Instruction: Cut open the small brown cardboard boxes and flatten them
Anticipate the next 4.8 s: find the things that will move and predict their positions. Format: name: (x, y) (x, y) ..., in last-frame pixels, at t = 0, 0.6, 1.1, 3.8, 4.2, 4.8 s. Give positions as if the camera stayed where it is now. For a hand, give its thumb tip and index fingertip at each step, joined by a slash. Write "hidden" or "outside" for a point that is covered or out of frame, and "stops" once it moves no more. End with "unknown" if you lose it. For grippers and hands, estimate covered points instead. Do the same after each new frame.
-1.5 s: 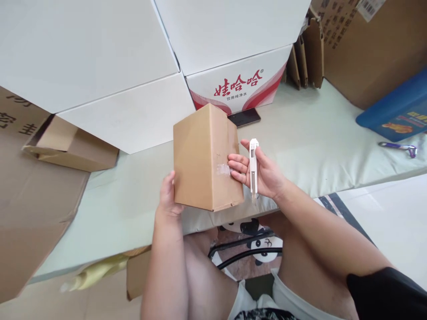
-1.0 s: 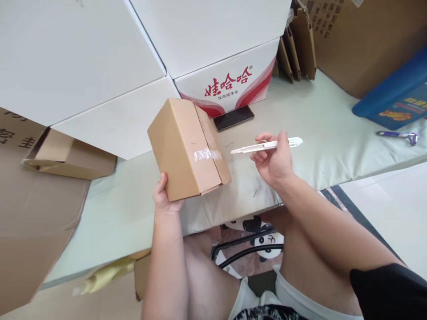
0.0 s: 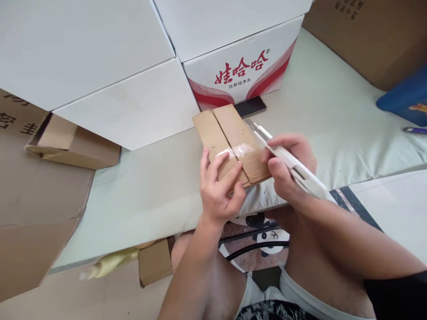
small brown cardboard box: (230, 147) (231, 147) (232, 148) (211, 155) (221, 159) (220, 137)
white utility knife: (290, 163) (270, 183) (304, 191) (265, 160) stops
left hand: (239, 180)/(247, 165) (256, 183)/(238, 169) (238, 180)/(230, 169) (154, 160)/(175, 154) (167, 156)/(180, 149) (206, 166)/(178, 144)
right hand: (268, 157)/(262, 148) (248, 170)/(239, 164) (259, 170)/(255, 183) (260, 148)/(252, 134) (252, 150)/(250, 138) (251, 148)/(250, 133)

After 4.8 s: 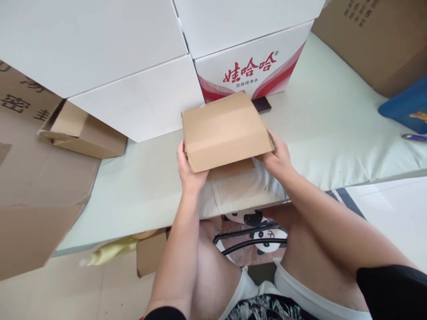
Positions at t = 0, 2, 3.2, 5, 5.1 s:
small brown cardboard box: (225, 133) (305, 44) stops
small brown cardboard box: (85, 132) (85, 132) (91, 163) (210, 166) (214, 162)
left hand: (211, 160)/(186, 138) (185, 151)/(188, 153) (68, 205)/(75, 202) (171, 141)/(165, 133) (168, 140)/(171, 136)
right hand: (255, 145)/(254, 131) (288, 107)/(289, 103) (83, 164)/(86, 175) (241, 163)/(237, 151) (243, 161)/(239, 149)

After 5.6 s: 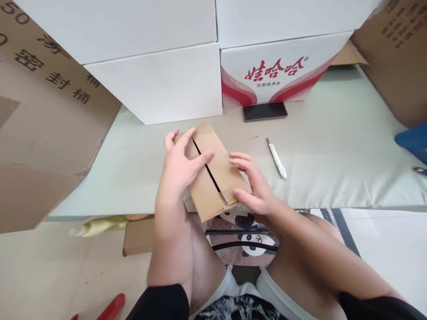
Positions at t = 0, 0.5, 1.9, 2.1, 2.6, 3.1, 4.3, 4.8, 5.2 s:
small brown cardboard box: (210, 171) (215, 176) (230, 150) (235, 153) (241, 152) (237, 154) (240, 207) (252, 194) (240, 189)
white utility knife: (277, 159) (277, 159) (271, 154) (303, 133) (302, 162) (316, 175) hidden hidden hidden
left hand: (212, 153)/(195, 131) (214, 155)/(199, 133) (235, 185)/(238, 162) (248, 194)/(251, 168) (255, 194)/(255, 153) (253, 195)/(239, 143) unknown
right hand: (231, 193)/(225, 166) (235, 169)/(229, 155) (269, 152)/(271, 138) (295, 130)/(292, 118) (270, 145)/(265, 146) (263, 168)/(260, 178) (283, 171)/(257, 179) (304, 130)/(296, 154) (295, 132)/(287, 137)

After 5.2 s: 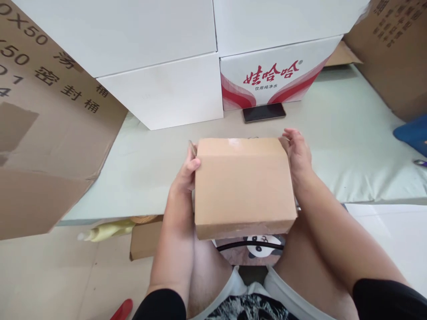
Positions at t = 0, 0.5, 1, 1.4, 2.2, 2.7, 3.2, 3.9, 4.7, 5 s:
small brown cardboard box: (244, 186) (230, 157) (255, 124) (255, 128) (251, 150) (283, 142) (414, 100) (340, 66) stops
small brown cardboard box with torn patch: hidden hidden hidden hidden hidden hidden hidden (72, 86) (99, 91) (83, 110)
right hand: (294, 130)/(286, 136) (256, 154)/(261, 138) (278, 140)/(275, 144) (276, 138)/(273, 133) (280, 144)/(278, 145) (310, 163)/(302, 158) (394, 121)/(402, 114) (273, 144)/(277, 146) (93, 102)/(95, 99) unknown

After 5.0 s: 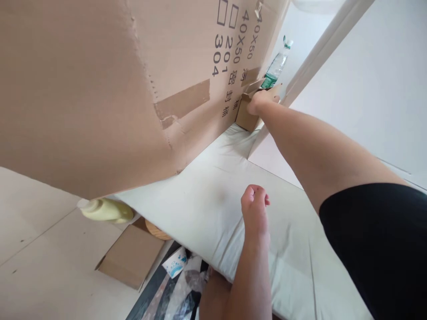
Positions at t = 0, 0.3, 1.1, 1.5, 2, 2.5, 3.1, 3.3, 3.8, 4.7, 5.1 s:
small brown cardboard box with torn patch: (248, 117) (239, 131) outside hidden hidden outside outside outside outside outside outside
left hand: (265, 191)/(266, 198) (205, 198)/(201, 199) (405, 257)/(390, 245) outside/(419, 293) outside/(404, 308) outside/(387, 298) outside/(390, 262) outside/(392, 238) (394, 261)/(378, 247) (380, 252)/(348, 235) (349, 250)/(337, 253)

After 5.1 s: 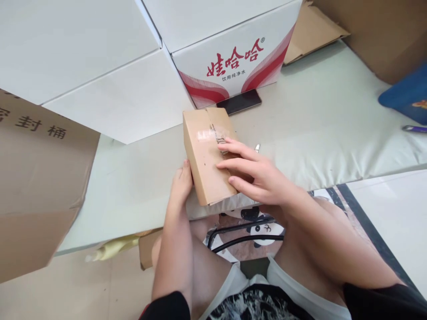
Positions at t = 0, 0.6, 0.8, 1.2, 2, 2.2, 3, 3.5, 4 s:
small brown cardboard box with torn patch: (212, 155) (193, 164) (190, 163) (193, 165) (198, 162) (198, 162) (215, 161) (225, 164) (224, 165)
white utility knife: (258, 148) (258, 148) (258, 148) (258, 148) (246, 160) (250, 137) (303, 154) (271, 175) (260, 172)
left hand: (194, 160)/(197, 166) (159, 182)/(169, 172) (184, 184)/(194, 176) (185, 183)/(201, 173) (200, 183)/(205, 164) (201, 185)/(204, 164) (218, 187)/(222, 163) (235, 195)/(243, 170) (234, 196)/(242, 174)
right hand: (230, 179)/(216, 171) (217, 187)/(199, 178) (214, 189)/(193, 178) (247, 152)/(244, 150) (239, 161)/(242, 162) (245, 141)/(245, 133) (294, 133)/(270, 137) (233, 168)/(229, 155) (228, 167)/(224, 155)

